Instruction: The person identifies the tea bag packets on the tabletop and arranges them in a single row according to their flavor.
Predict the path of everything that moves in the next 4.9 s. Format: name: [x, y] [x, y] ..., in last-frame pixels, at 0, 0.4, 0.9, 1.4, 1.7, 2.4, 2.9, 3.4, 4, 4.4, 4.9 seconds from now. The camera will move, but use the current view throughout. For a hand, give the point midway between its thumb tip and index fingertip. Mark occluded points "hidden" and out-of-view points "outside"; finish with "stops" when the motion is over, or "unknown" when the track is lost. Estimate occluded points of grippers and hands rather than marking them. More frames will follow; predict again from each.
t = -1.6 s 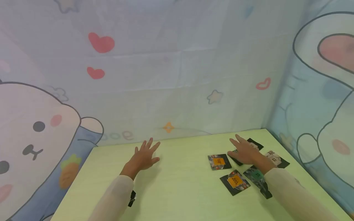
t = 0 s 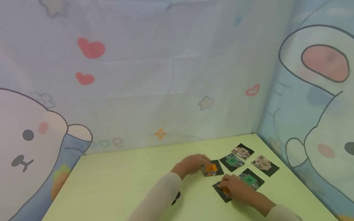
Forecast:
orange-label tea bag packet: [212, 168] [213, 168] [211, 169] [200, 172] [190, 172] [169, 174] [152, 176] [144, 178] [126, 182] [120, 184] [120, 183]
orange-label tea bag packet: [226, 189] [227, 190] [227, 190] [227, 190] [226, 190] [224, 189] [223, 188] [220, 184] [220, 185] [219, 184] [204, 181]
left hand: [203, 163] [210, 169] [212, 170] [202, 170] [192, 170] [172, 171] [156, 172] [149, 173] [132, 177] [127, 178] [127, 178]
right hand: [217, 187] [217, 187] [217, 187] [217, 188] [216, 188] [215, 187] [213, 186] [211, 180] [211, 181] [209, 180] [196, 176]

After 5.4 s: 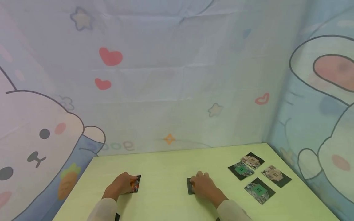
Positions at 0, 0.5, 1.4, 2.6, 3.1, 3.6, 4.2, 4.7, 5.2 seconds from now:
orange-label tea bag packet: [197, 185] [183, 184] [161, 185] [155, 183] stops
right hand: [190, 179] [177, 178] [156, 179] [152, 175] [170, 167] [195, 166] [220, 163] [231, 167] [232, 169]

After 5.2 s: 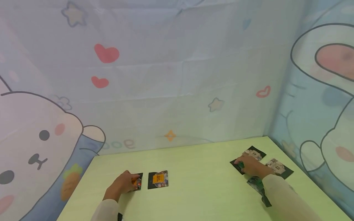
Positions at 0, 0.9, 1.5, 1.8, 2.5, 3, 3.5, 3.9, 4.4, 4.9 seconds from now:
green-label tea bag packet: [243, 164] [240, 166] [233, 168] [229, 169] [215, 173] [201, 174] [190, 176] [185, 176] [181, 177] [179, 177]
right hand: [234, 164] [230, 165] [223, 167] [219, 168] [206, 170] [194, 171] [183, 172] [179, 173] [174, 173] [172, 173]

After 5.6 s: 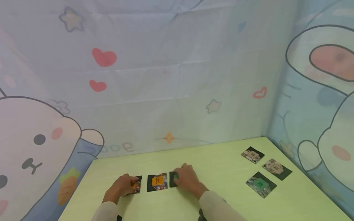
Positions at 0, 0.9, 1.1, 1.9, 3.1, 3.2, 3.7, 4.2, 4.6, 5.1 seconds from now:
green-label tea bag packet: [261, 185] [261, 185] [261, 185] [261, 185] [259, 183] [257, 183] [245, 180] [232, 177] [225, 176] [214, 176]
right hand: [174, 171] [199, 170] [208, 169] [240, 176] [245, 181] [244, 180] [232, 176] [222, 174] [215, 172] [205, 171]

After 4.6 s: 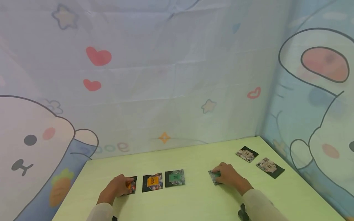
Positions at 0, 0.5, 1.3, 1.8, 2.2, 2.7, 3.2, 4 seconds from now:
green-label tea bag packet: [220, 176] [210, 175] [199, 175] stops
right hand: [211, 172] [201, 171] [190, 170] [188, 170] [188, 168] [207, 157] [228, 149] [238, 150]

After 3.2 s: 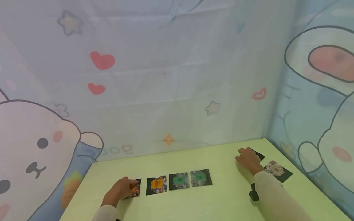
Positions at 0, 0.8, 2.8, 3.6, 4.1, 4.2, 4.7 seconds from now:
beige-label tea bag packet: [254, 155] [253, 157] [231, 172] [221, 175] stops
right hand: [233, 151] [244, 152] [221, 171] [213, 173] [213, 172] [213, 171] [230, 162]

